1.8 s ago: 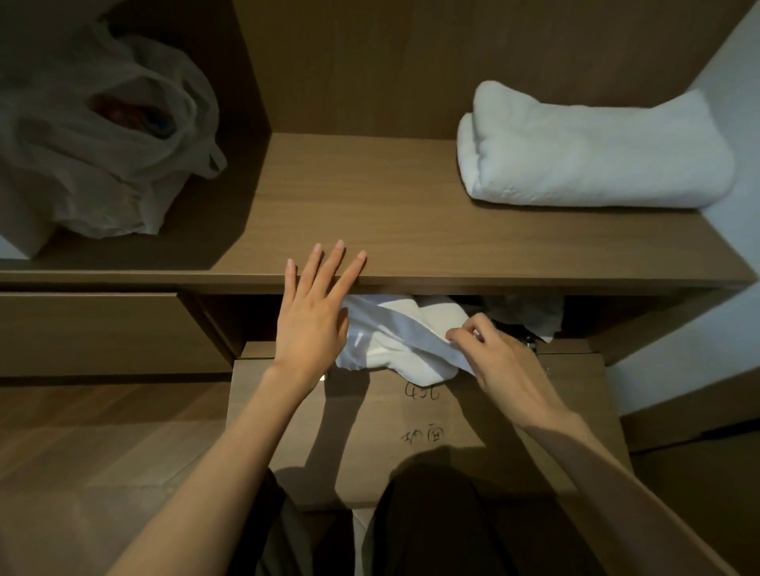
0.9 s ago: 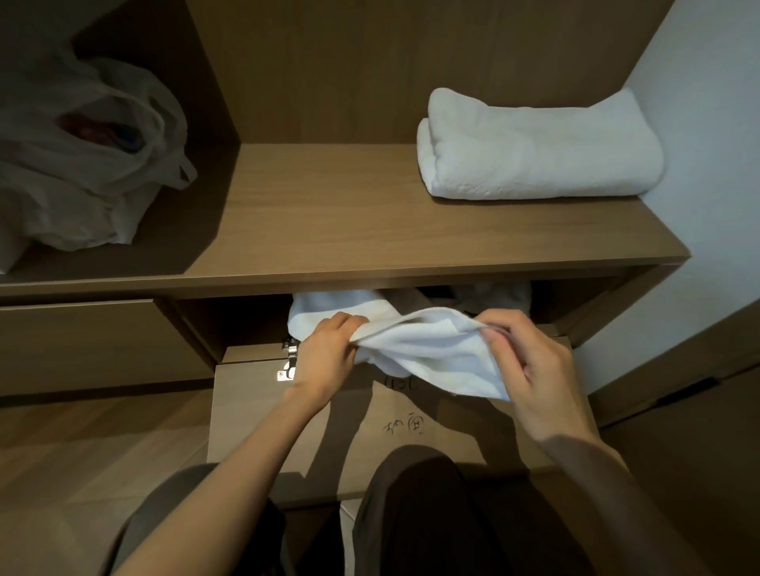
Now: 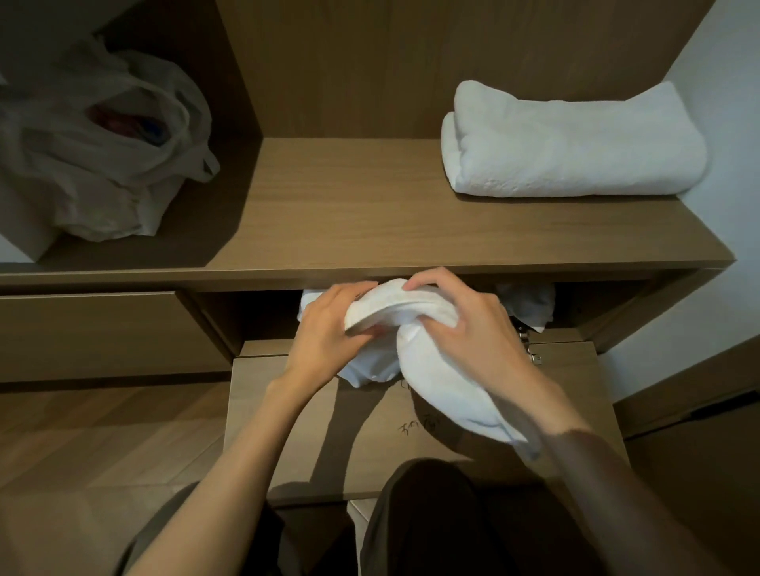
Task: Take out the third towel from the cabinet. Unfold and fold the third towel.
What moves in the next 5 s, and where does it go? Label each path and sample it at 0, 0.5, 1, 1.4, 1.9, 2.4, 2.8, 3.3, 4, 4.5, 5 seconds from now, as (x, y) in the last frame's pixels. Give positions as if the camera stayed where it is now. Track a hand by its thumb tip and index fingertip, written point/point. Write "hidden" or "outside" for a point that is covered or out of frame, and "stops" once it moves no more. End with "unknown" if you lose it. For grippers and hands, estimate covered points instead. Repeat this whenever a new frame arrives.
white towel: (410, 333) (422, 278) hidden hidden hidden hidden hidden hidden hidden outside outside
left hand: (384, 325)/(377, 286) (322, 298)/(358, 257) outside unknown
right hand: (425, 314)/(407, 286) (497, 288)/(447, 245) unknown

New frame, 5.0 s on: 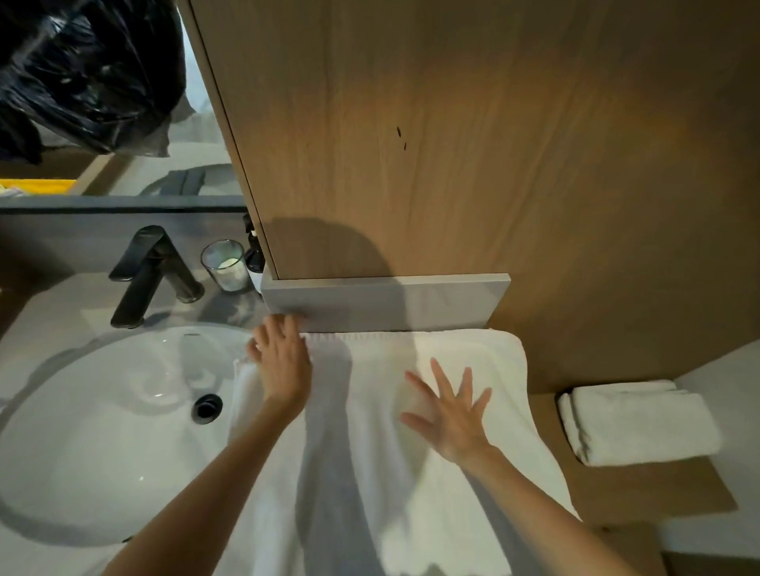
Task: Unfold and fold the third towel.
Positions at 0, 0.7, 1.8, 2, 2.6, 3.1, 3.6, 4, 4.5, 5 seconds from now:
white towel: (386, 457) (387, 458) (397, 483) (394, 488) (393, 510) (397, 540) (397, 572) outside outside outside
left hand: (293, 353)/(292, 332) (350, 381)/(346, 350) (390, 511)/(388, 467) (318, 539)/(313, 493) (302, 553)/(292, 500) (287, 552)/(288, 508) outside outside outside outside
right hand: (401, 412)/(408, 371) (436, 373)/(444, 340) (464, 439)/(456, 407) (471, 441)/(458, 413) (564, 546)/(568, 508) outside/(627, 575) outside outside outside outside

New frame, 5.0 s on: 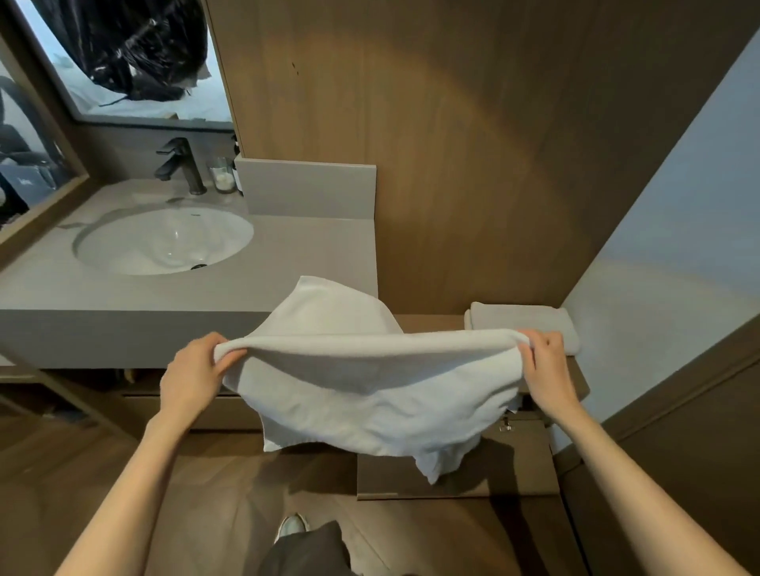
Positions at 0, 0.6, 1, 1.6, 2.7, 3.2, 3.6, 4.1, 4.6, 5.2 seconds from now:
white towel: (368, 374) (350, 424) (293, 310) (273, 273) (303, 276) (282, 266) (281, 268) (271, 251) (276, 241) (284, 234)
left hand: (243, 346)/(230, 354) (225, 357)/(209, 372) (165, 267)/(158, 280) (178, 193)/(175, 203) (255, 218)/(244, 204) (298, 286)/(305, 283) (295, 290)/(303, 280) (295, 288)/(304, 267) (217, 246)/(236, 227) (227, 212)/(260, 187)
right hand: (522, 340)/(515, 335) (491, 355)/(492, 358) (430, 275)/(430, 276) (395, 204)/(398, 205) (383, 233)/(385, 229) (371, 272)/(374, 261) (368, 300)/(390, 304) (361, 249)/(369, 259) (357, 194)/(368, 198) (385, 194)/(391, 194)

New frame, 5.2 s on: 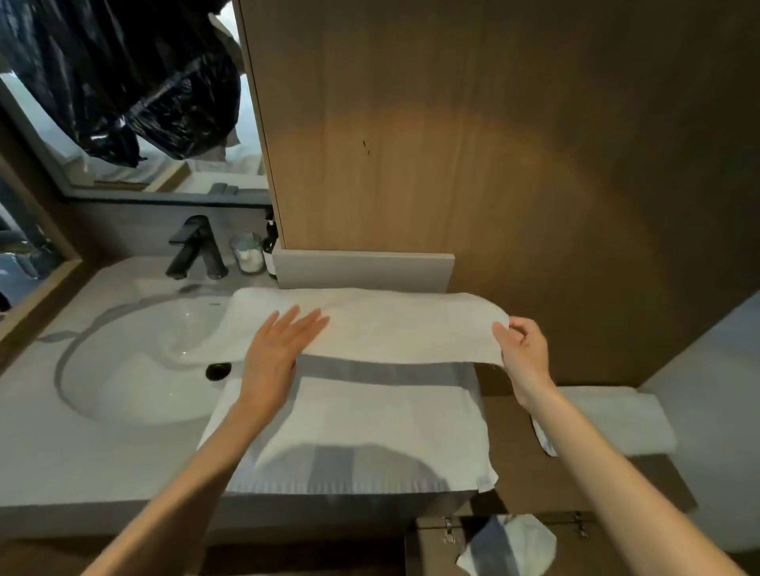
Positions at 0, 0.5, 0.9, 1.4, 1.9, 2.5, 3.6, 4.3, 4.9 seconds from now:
white towel: (356, 386) (352, 401) (352, 403) (350, 404) (348, 406) (350, 404) (493, 554) outside outside
left hand: (273, 353)/(319, 314) (304, 477)/(325, 439) (411, 499)/(429, 463) (477, 458)/(462, 451) (481, 467)/(473, 468) (488, 454)/(489, 451) (591, 424)/(596, 401) outside outside
right hand: (496, 323)/(501, 319) (483, 441)/(482, 445) (502, 445)/(493, 447) (502, 465)/(509, 462) (486, 445)/(499, 433) (487, 438)/(483, 438) (715, 464)/(659, 420) outside outside

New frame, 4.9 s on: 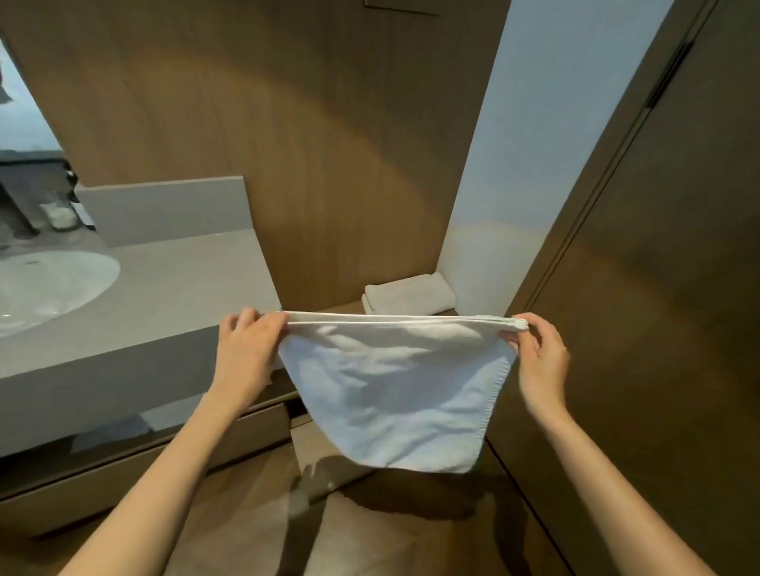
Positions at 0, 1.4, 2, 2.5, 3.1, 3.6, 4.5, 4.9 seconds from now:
white towel: (401, 390) (158, 300) (167, 273) (192, 287) (196, 286) (195, 290) (194, 292) (184, 287)
left hand: (265, 345)/(278, 330) (30, 232)/(17, 246) (34, 219)/(51, 202) (96, 249)/(103, 239) (181, 252)/(181, 245) (141, 251)/(132, 247) (136, 284)/(138, 271) (141, 282)/(141, 272)
right hand: (523, 329)/(515, 319) (271, 218)/(265, 213) (243, 180)/(243, 179) (258, 222)/(255, 223) (202, 248)/(200, 242) (222, 242)/(227, 234) (239, 266)/(237, 256) (185, 300)/(191, 287)

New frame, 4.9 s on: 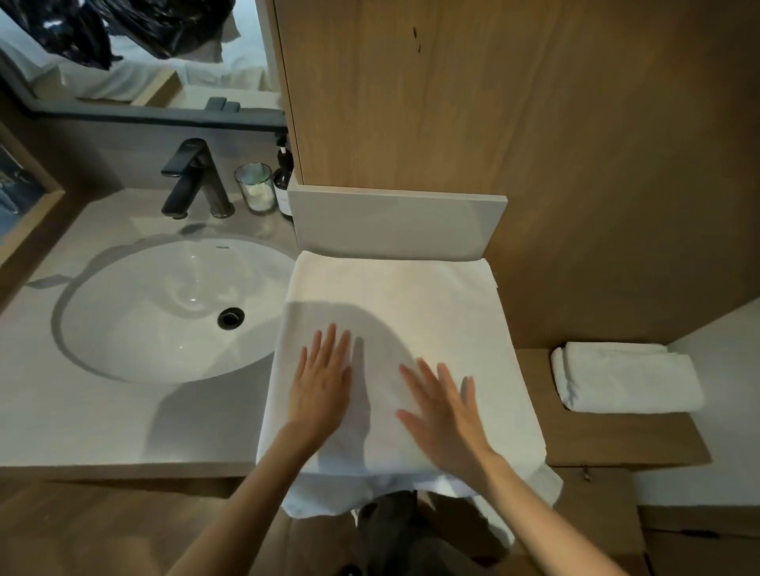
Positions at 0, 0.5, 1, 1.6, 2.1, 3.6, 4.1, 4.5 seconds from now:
white towel: (398, 378) (395, 390) (396, 391) (399, 411) (399, 461) (400, 399) (400, 378) (397, 377)
left hand: (348, 363)/(344, 329) (286, 440)/(285, 414) (285, 501)/(264, 468) (283, 523)/(281, 526) (244, 535)/(231, 518) (264, 393)/(260, 378) (274, 370)/(271, 365) (274, 378)/(271, 387)
right hand: (399, 408)/(403, 371) (483, 445)/(493, 407) (508, 487)/(537, 467) (509, 494)/(520, 481) (545, 518)/(563, 486) (553, 447)/(547, 451) (531, 432)/(538, 439) (518, 411)/(520, 410)

